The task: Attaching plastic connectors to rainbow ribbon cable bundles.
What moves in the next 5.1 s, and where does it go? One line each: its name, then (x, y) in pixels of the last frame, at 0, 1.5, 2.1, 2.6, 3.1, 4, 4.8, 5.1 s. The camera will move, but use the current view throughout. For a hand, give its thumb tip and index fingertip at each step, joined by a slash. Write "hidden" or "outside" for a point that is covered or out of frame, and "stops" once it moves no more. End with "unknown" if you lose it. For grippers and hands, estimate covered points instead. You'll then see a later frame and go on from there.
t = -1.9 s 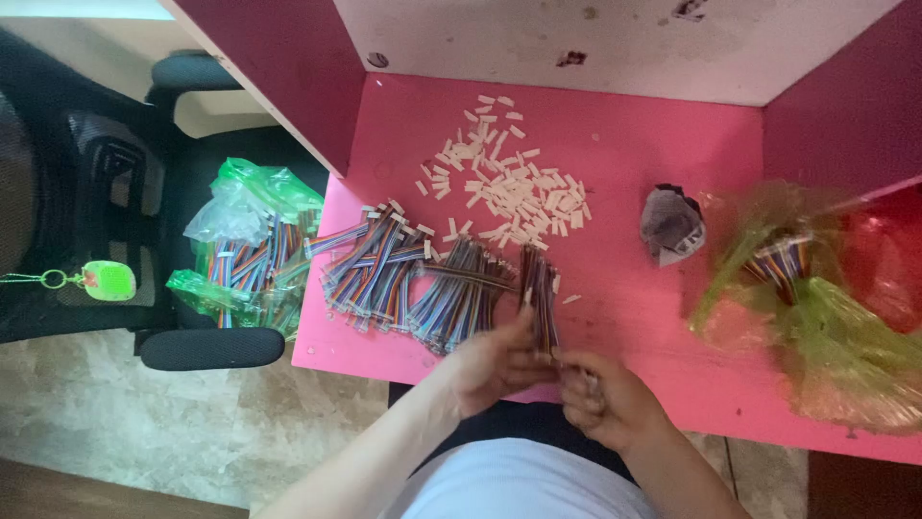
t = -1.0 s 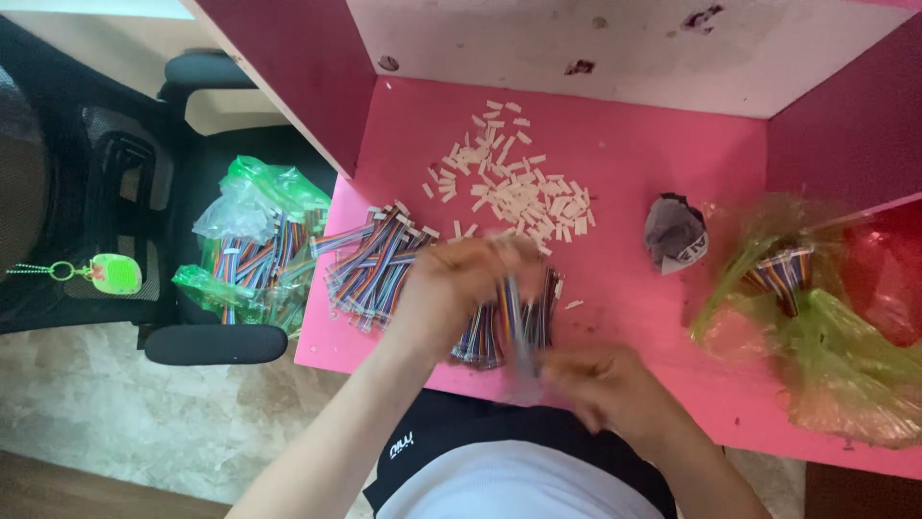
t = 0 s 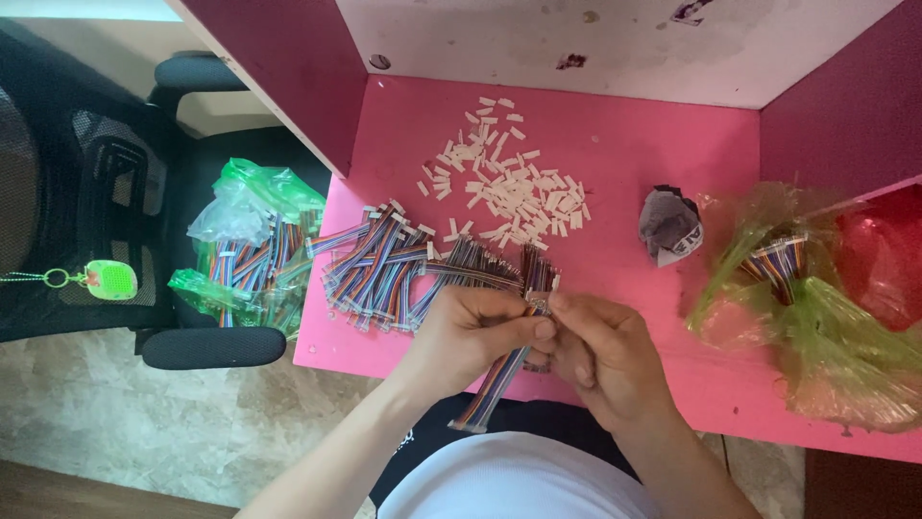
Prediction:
rainbow ribbon cable: (501, 369) (485, 372) (488, 363) (469, 361) (473, 393) (458, 388) (460, 375) (465, 366)
handful of white plastic connectors: hidden hidden hidden (582, 338) (576, 366) (602, 379) (599, 340) (606, 336)
white plastic connector: hidden hidden hidden hidden (530, 346) (544, 359) (542, 346) (549, 341)
left hand: (541, 327)/(547, 334) (534, 326)/(545, 333) (531, 322)/(540, 330) (506, 312)/(517, 323) (518, 361)/(527, 372) (522, 372)/(524, 386) (528, 363)/(523, 375) (535, 359)/(529, 368)
right hand: (569, 300)/(552, 325) (563, 303)/(555, 330) (554, 302)/(543, 315) (588, 313)/(555, 302) (544, 350)/(527, 335) (563, 359)/(540, 346) (556, 347)/(541, 334) (563, 345)/(549, 333)

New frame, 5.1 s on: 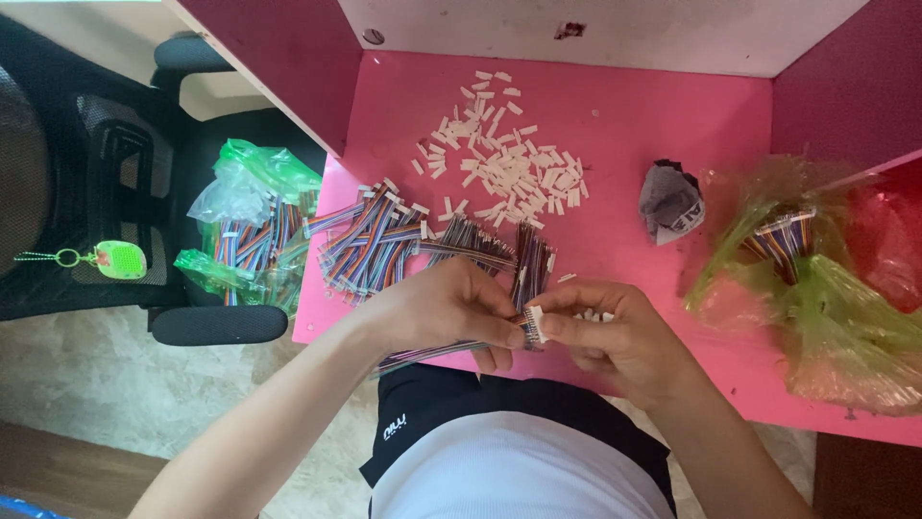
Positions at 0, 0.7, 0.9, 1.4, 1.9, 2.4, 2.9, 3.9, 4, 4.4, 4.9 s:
rainbow ribbon cable: (449, 347) (451, 347) (454, 351) (495, 307) (439, 272) (364, 235) hidden hidden hidden hidden hidden
rainbow ribbon cable: (467, 252) (467, 252) (467, 252) (467, 252) (467, 252) (467, 252) (510, 269) (471, 278) (474, 283) (482, 354) (481, 352)
handful of white plastic connectors: (595, 316) (587, 319) (593, 313) (578, 309) (567, 306) hidden hidden hidden hidden hidden hidden
white plastic connector: (536, 321) (534, 304) (537, 303) (526, 298) (475, 271) hidden hidden hidden hidden hidden hidden
left hand: (518, 339)/(515, 349) (523, 327)/(518, 339) (524, 328)/(524, 339) (516, 324)/(502, 340) (461, 286)/(466, 280) (424, 252)/(429, 241) (494, 318)/(491, 292) (439, 206)/(468, 214) (445, 207)/(471, 213) (519, 311)/(524, 319) (523, 306)/(530, 313)
right hand: (550, 325)/(537, 314) (539, 317)/(532, 305) (544, 315)/(536, 305) (534, 308)/(526, 301) (524, 308)/(520, 296) (554, 287)/(540, 295) (513, 306)/(500, 319) (515, 353)/(517, 364) (512, 361)/(510, 379) (542, 277)/(528, 307) (535, 279)/(531, 304)

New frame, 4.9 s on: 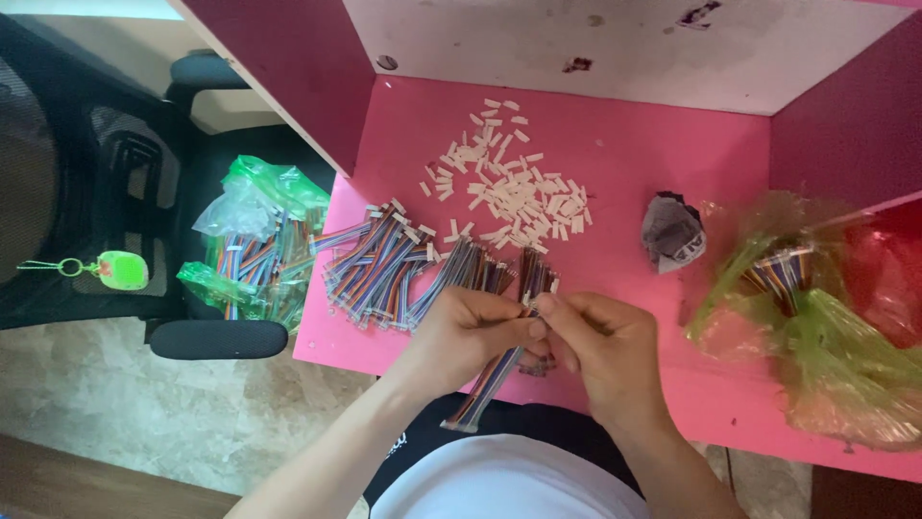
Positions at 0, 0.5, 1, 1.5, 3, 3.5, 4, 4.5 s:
rainbow ribbon cable: (494, 372) (477, 364) (473, 400) (471, 388) (453, 363) (473, 361) (507, 325) (503, 336)
handful of white plastic connectors: hidden (575, 349) (560, 362) hidden (581, 342) (587, 337) (584, 330) (580, 340)
white plastic connector: hidden hidden hidden (535, 356) (534, 349) (537, 327) (536, 315) (531, 325)
left hand: (537, 328)/(543, 335) (516, 317)/(526, 328) (521, 367)/(531, 376) (520, 362)/(529, 374) (519, 357)/(519, 368) (516, 344)/(518, 364) (530, 335)/(517, 358) (513, 336)/(518, 354)
right hand: (548, 302)/(543, 326) (566, 297)/(532, 300) (547, 325)/(530, 321) (547, 358)/(525, 351) (547, 349)/(532, 342) (546, 342)/(539, 333) (546, 327)/(535, 316) (540, 337)/(531, 328)

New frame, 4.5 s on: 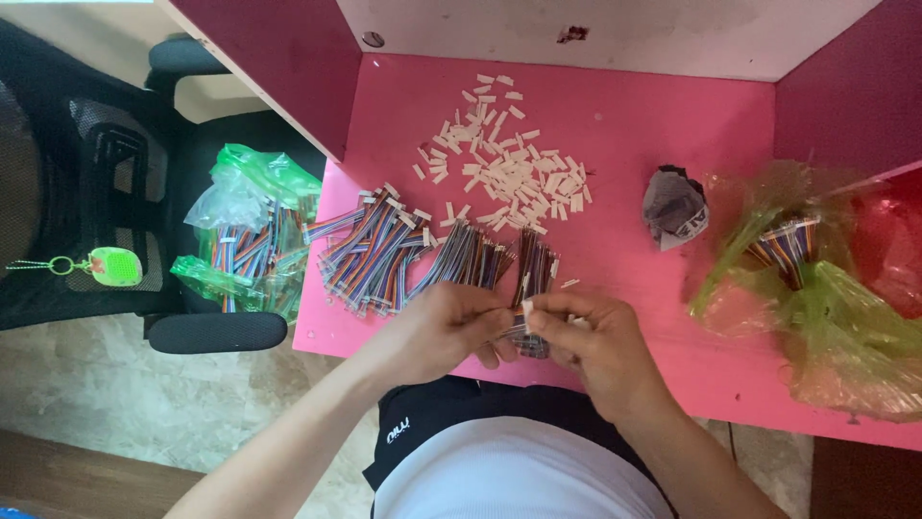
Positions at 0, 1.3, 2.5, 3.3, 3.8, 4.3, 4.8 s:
rainbow ribbon cable: hidden (528, 277) (480, 303) (497, 324) (482, 355) (478, 353) (463, 345)
handful of white plastic connectors: (578, 320) (566, 284) hidden hidden (584, 333) (587, 349) (595, 341)
left hand: (508, 320)/(514, 337) (527, 319)/(505, 322) (478, 236)/(497, 236) (525, 295)/(535, 297) (526, 324)/(540, 326) (530, 330)/(541, 334) (522, 333)/(524, 343)
right hand: (537, 319)/(527, 310) (568, 270)/(560, 279) (533, 341)/(522, 343) (553, 274)/(541, 295) (557, 302)/(524, 293) (559, 328)/(535, 316) (564, 320)/(547, 312)

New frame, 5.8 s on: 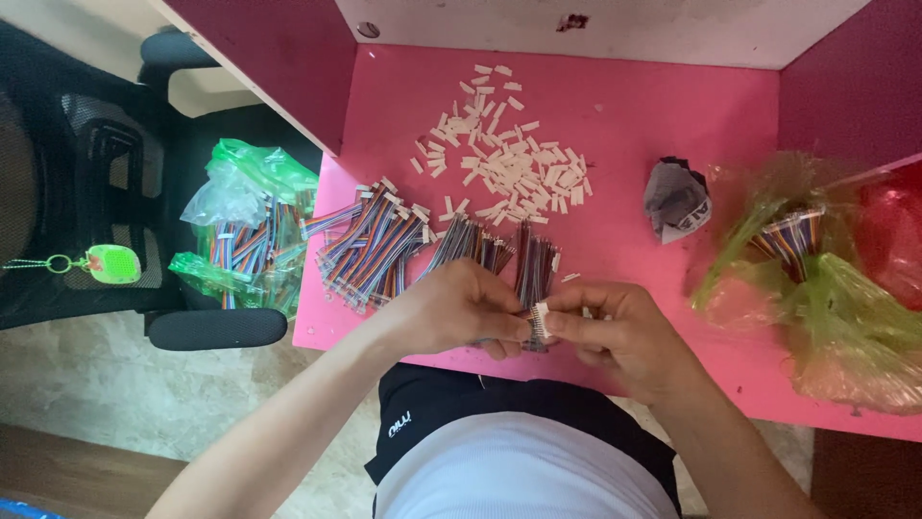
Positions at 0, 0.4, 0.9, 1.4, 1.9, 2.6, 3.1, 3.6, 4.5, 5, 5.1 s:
rainbow ribbon cable: (468, 340) (470, 341) (506, 305) (501, 299) (377, 250) (371, 260) stops
rainbow ribbon cable: hidden hidden hidden hidden hidden (558, 233) (584, 240) (515, 229) (499, 347) (496, 342) (493, 348)
white plastic connector: (542, 319) (540, 301) (541, 297) (527, 292) (466, 259) (380, 212) stops
left hand: (526, 331)/(519, 341) (526, 321)/(525, 334) (525, 314)/(516, 321) (514, 310)/(508, 315) (426, 244)/(413, 224) (534, 295)/(536, 295) (552, 310)/(550, 301) (528, 291)/(544, 290) (534, 308)/(543, 314) (532, 304)/(541, 311) (537, 313)/(544, 321)
right hand: (553, 319)/(545, 318) (547, 314)/(540, 305) (551, 309)/(544, 300) (535, 304)/(527, 300) (546, 269)/(570, 255) (594, 284)/(580, 295) (584, 262)/(554, 275) (539, 305)/(538, 321) (563, 259)/(563, 291) (575, 254)/(593, 321) (554, 261)/(529, 281)

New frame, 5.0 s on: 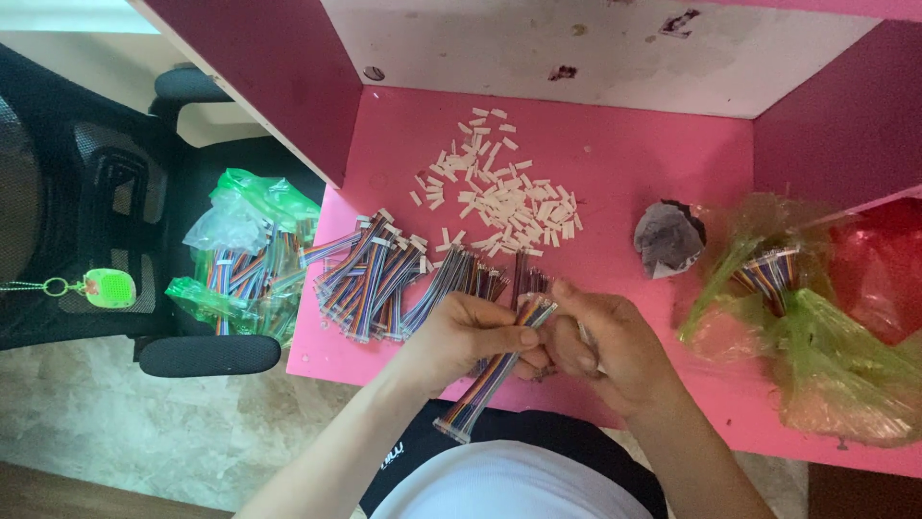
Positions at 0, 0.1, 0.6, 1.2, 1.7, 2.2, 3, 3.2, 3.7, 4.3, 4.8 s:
rainbow ribbon cable: (494, 369) (490, 376) (495, 370) (487, 376) (483, 371) (484, 375) (479, 388) (479, 387) (472, 385) (454, 388) (451, 380)
handful of white plastic connectors: (588, 340) (588, 342) (589, 349) (586, 353) hidden hidden (571, 350) (567, 363) (582, 371) (586, 376) (590, 375)
white plastic connector: hidden hidden hidden hidden hidden hidden hidden (541, 328) (535, 339) (535, 351) (535, 348)
left hand: (529, 333)/(537, 339) (534, 342)/(540, 349) (528, 335)/(537, 344) (529, 339)/(535, 349) (525, 322)/(537, 332) (526, 326)/(538, 335) (523, 353)/(533, 365) (525, 356)/(533, 367) (518, 352)/(528, 360) (515, 367)/(513, 383) (516, 362)/(515, 377)
right hand: (569, 285)/(587, 350) (549, 292)/(525, 311) (566, 291)/(583, 341) (565, 290)/(568, 346) (562, 299)/(558, 346) (557, 310)/(535, 330) (569, 328)/(531, 315) (554, 336)/(523, 313) (545, 356)/(526, 333) (553, 350)/(534, 343) (555, 348)/(534, 342)

